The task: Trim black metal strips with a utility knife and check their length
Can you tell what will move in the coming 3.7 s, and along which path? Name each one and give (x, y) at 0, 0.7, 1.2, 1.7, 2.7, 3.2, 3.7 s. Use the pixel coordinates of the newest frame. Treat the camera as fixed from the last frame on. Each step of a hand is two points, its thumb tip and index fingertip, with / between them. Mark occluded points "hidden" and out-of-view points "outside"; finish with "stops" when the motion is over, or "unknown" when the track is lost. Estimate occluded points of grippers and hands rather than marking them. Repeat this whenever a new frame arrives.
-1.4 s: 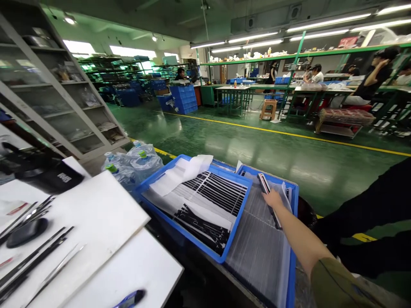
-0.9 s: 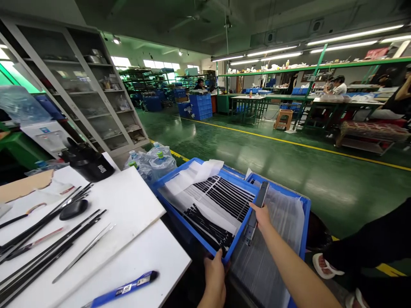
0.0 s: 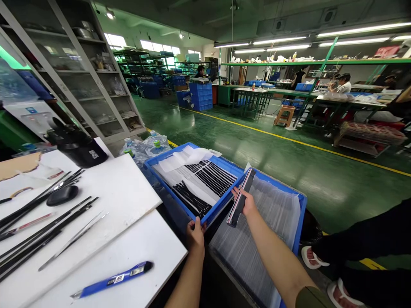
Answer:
model train car with black roof and red stripe: (241, 197) (261, 218) (273, 226) (274, 225) (261, 200) (272, 203) (273, 203)
left hand: (196, 216)/(197, 217) (222, 237)/(219, 236) (217, 239)/(214, 239) (215, 234)/(212, 233) unknown
right hand: (241, 186)/(238, 185) (259, 205)/(256, 205) (269, 215)/(266, 215) (269, 213)/(267, 214) (258, 200)/(260, 198) (264, 196)/(267, 194) (267, 195)/(270, 194)

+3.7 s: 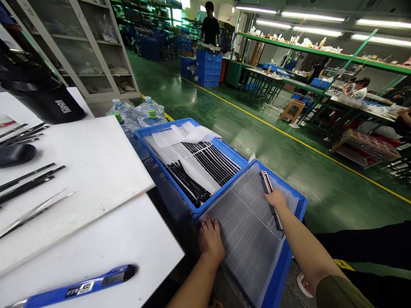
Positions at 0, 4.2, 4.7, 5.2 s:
model train car with black roof and red stripe: (272, 199) (250, 249) stops
blue utility knife: (77, 288) (105, 269) hidden hidden
right hand: (267, 190)/(269, 189) outside/(74, 295) unknown

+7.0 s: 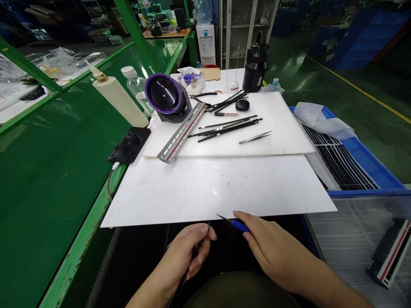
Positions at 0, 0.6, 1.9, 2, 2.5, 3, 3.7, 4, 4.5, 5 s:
blue utility knife: (236, 224) (226, 223) (219, 223) stops
left hand: (207, 223)/(214, 236) (209, 222)/(210, 234) (210, 219)/(208, 236) (210, 219)/(209, 236) (210, 219)/(208, 238) (209, 218)/(206, 238) stops
right hand: (249, 235)/(232, 217) (242, 236)/(222, 218) (234, 233)/(214, 216) (234, 234)/(214, 217) (235, 235)/(215, 218) (237, 235)/(216, 217) (235, 236)/(216, 218) stops

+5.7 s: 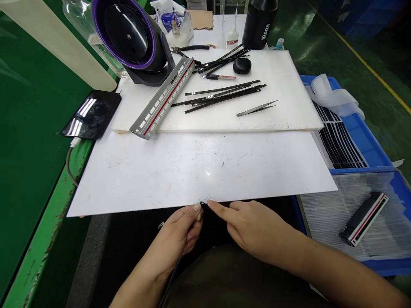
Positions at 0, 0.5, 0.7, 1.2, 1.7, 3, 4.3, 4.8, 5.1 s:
blue utility knife: (211, 208) (214, 206) (223, 200) (212, 207) stops
right hand: (229, 222)/(208, 202) (233, 221)/(213, 199) (240, 216)/(219, 194) (229, 221)/(208, 201) (228, 221)/(207, 201) (226, 222)/(207, 202) stops

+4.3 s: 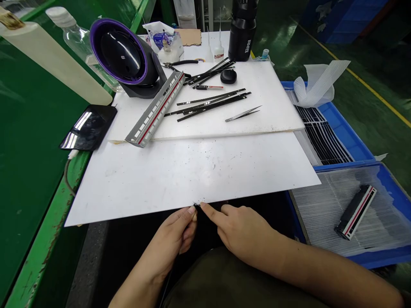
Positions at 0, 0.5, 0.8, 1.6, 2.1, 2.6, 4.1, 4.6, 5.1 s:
blue utility knife: (205, 210) (206, 210) (205, 210) (205, 211) (215, 207) (204, 210) stops
left hand: (195, 206)/(189, 229) (195, 207)/(191, 229) (196, 207)/(190, 229) (194, 207)/(190, 226) (187, 209)/(196, 222) (191, 207)/(191, 224) stops
right hand: (220, 224)/(202, 204) (221, 223)/(202, 205) (220, 224)/(202, 205) (220, 224)/(202, 204) (227, 218)/(208, 197) (219, 221)/(200, 203) stops

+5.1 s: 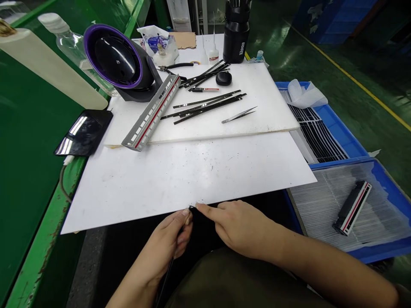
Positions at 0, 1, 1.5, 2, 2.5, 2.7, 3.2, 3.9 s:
blue utility knife: (200, 210) (206, 201) (218, 205) (203, 210) (201, 211) stops
thin black metal strip: (171, 261) (166, 260) (163, 265) (169, 264) (173, 263) stops
left hand: (191, 208)/(189, 227) (184, 210)/(180, 230) (182, 214)/(179, 236) (189, 209)/(190, 227) (189, 208)/(190, 228) (190, 208)/(189, 230) stops
right hand: (218, 221)/(196, 205) (223, 215)/(203, 196) (233, 219)/(215, 198) (219, 222)/(200, 205) (216, 224)/(198, 207) (215, 225)/(197, 207) (215, 229)/(198, 207) (212, 227)/(195, 206)

